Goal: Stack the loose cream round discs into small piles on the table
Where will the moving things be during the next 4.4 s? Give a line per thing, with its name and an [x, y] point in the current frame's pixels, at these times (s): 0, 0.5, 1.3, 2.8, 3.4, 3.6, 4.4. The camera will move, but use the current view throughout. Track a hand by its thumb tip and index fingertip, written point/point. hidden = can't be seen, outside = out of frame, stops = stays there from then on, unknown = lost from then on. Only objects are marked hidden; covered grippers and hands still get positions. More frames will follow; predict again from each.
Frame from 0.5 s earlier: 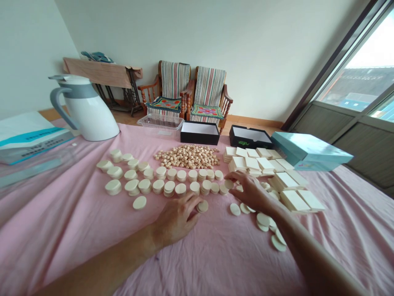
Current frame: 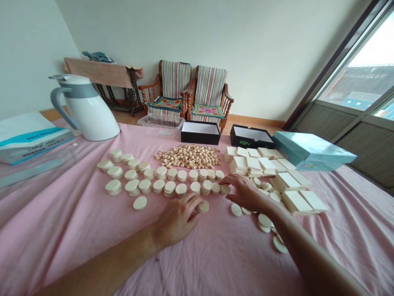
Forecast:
cream round disc: [236, 210] [236, 210] [235, 202] [236, 182] [235, 183] [233, 174] [220, 172]
right hand: [230, 195]/[220, 186] [226, 193]/[224, 184] [240, 206]/[234, 202] [243, 186]/[242, 181] [237, 188]/[232, 182] [237, 179]/[233, 173] [219, 176]/[218, 174]

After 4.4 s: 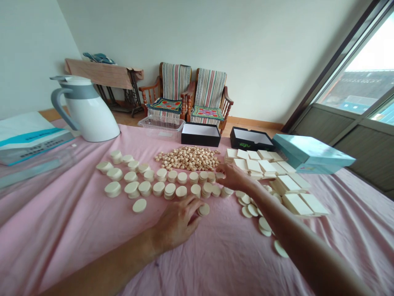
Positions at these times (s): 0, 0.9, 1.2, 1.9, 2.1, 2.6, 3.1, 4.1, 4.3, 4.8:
cream round disc: hidden [235, 185] [235, 186] [230, 174] [222, 177] [226, 188] stops
cream round disc: hidden hidden hidden hidden hidden [240, 194] [233, 186] stops
right hand: [220, 178]/[218, 176] [244, 190]/[234, 189] [239, 190]/[233, 185] [229, 174]/[228, 173] [222, 176]/[223, 175] [241, 197]/[238, 192] [239, 189]/[232, 184] [243, 187]/[243, 183] [243, 190]/[234, 182] [234, 190]/[233, 184]

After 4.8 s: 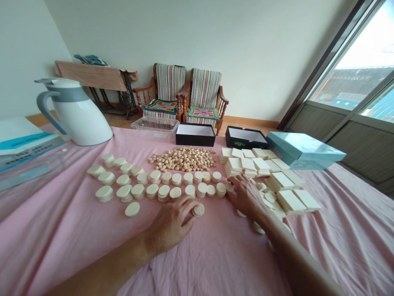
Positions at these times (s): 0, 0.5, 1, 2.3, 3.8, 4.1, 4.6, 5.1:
cream round disc: hidden hidden [239, 190] [238, 199] [230, 185] stops
right hand: [229, 190]/[228, 183] [235, 189]/[230, 182] [242, 193]/[237, 187] [240, 203]/[240, 199] [231, 190]/[229, 181] [230, 190]/[227, 181] [241, 203]/[240, 200] [239, 206]/[238, 204]

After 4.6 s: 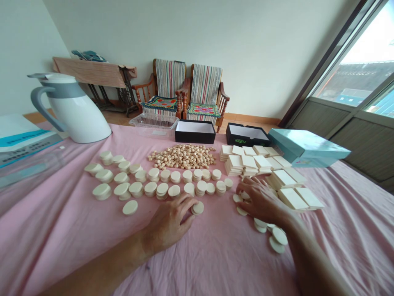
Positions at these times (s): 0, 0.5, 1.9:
right hand: [241, 201]/[240, 198] [239, 204]/[238, 202] [249, 199]/[246, 197]

